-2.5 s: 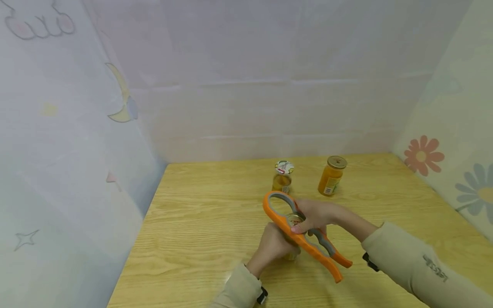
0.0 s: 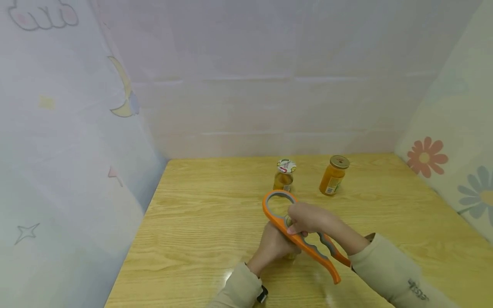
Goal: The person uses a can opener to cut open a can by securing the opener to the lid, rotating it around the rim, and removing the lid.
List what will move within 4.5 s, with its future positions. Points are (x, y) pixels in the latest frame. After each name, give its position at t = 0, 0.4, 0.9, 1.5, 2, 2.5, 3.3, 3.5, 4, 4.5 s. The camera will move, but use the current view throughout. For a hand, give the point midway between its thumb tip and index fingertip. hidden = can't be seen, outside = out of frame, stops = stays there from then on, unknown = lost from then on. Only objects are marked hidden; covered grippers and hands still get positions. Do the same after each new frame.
orange and gray jar opener: (301, 233) (303, 234) (303, 233) (301, 230) (299, 230) (297, 228) (300, 229) (302, 229) (304, 225) (311, 220)
tall glass jar of yellow food: (292, 246) (293, 246) (293, 246) hidden hidden hidden (293, 244) (293, 244) (294, 240) (284, 224)
gold lid with white underside: hidden (297, 223) (298, 223) (296, 220) (297, 222) (296, 221) (298, 224) (298, 224) (301, 220) (308, 213)
left hand: (302, 244) (303, 241) (303, 238) (304, 232) (302, 236) (301, 236) (311, 233) (309, 236) (305, 239) (294, 228)
right hand: (300, 236) (303, 220) (304, 218) (302, 217) (301, 220) (303, 220) (305, 223) (305, 223) (309, 220) (316, 215)

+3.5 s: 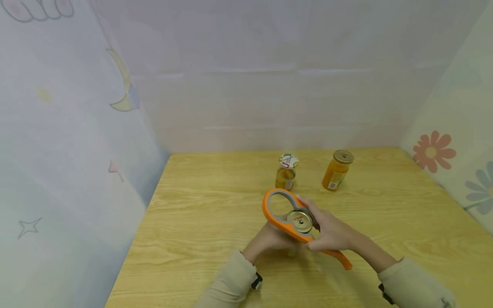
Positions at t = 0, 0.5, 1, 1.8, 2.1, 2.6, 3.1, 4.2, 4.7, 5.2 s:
orange and gray jar opener: (303, 227) (306, 222) (313, 218) (317, 216) (317, 216) (317, 217) (318, 217) (314, 216) (313, 218) (307, 219)
tall glass jar of yellow food: (294, 241) (296, 238) (286, 221) (260, 184) (253, 177) (248, 176) stops
gold lid with white underside: (300, 222) (303, 217) (310, 211) (315, 210) (316, 210) (315, 210) (316, 210) (311, 210) (310, 212) (305, 214)
left hand: (311, 234) (307, 236) (295, 225) (268, 187) (260, 178) (255, 175) (253, 176) (243, 173) (282, 197) (312, 217)
right hand: (307, 220) (311, 218) (318, 212) (323, 210) (323, 210) (322, 210) (323, 210) (317, 210) (316, 212) (310, 214)

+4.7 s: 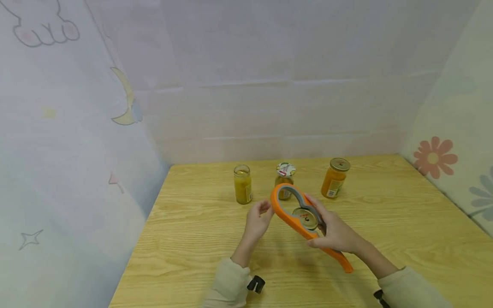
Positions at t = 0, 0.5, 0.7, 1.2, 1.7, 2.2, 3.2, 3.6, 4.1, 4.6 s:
orange and gray jar opener: (308, 225) (302, 225) (301, 226) (299, 227) (300, 227) (299, 226) (309, 222) (310, 221) (314, 222) (319, 221)
gold lid with white underside: (305, 219) (300, 220) (299, 221) (296, 222) (297, 222) (296, 223) (250, 214) (249, 216) (248, 220) (247, 220)
left hand: (278, 205) (308, 223) (308, 223) (299, 213) (302, 213) (299, 214) (255, 210) (255, 214) (256, 213) (266, 209)
right hand: (311, 218) (305, 220) (304, 220) (302, 221) (303, 223) (305, 223) (316, 219) (318, 219) (321, 219) (325, 219)

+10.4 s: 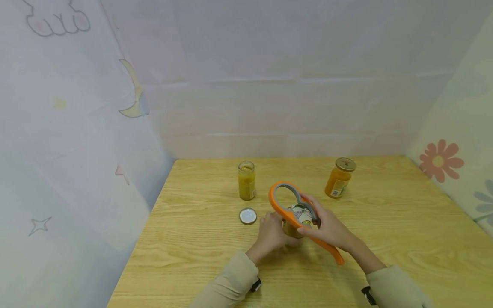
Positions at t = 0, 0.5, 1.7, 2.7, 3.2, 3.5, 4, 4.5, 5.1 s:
left hand: (303, 230) (304, 230) (306, 231) (302, 226) (305, 224) (306, 224) (308, 233) (310, 235) (313, 233)

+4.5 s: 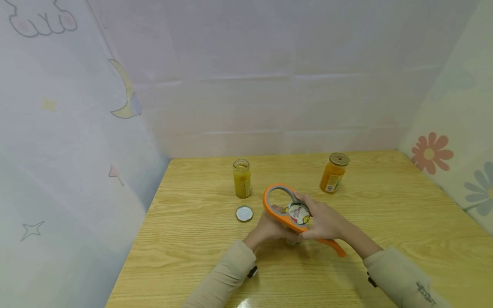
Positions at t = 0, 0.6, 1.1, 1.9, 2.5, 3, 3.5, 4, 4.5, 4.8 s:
orange and gray jar opener: (301, 218) (304, 217) (309, 208) (311, 211) (316, 211) (320, 208) (323, 212) (328, 223) (333, 235) (334, 236)
short glass jar of amber food: (293, 230) (293, 231) (294, 229) (294, 229) (296, 227) (292, 194) (283, 180) stops
white patterned lid: (299, 214) (300, 213) (308, 203) (309, 207) (313, 206) (318, 204) (322, 208) (325, 218) (328, 230) (329, 231)
left hand: (305, 230) (308, 228) (301, 220) (300, 222) (307, 227) (299, 198) (290, 184) (290, 183) stops
right hand: (303, 214) (306, 214) (312, 203) (315, 207) (319, 207) (325, 206) (327, 208) (329, 218) (331, 229) (332, 231)

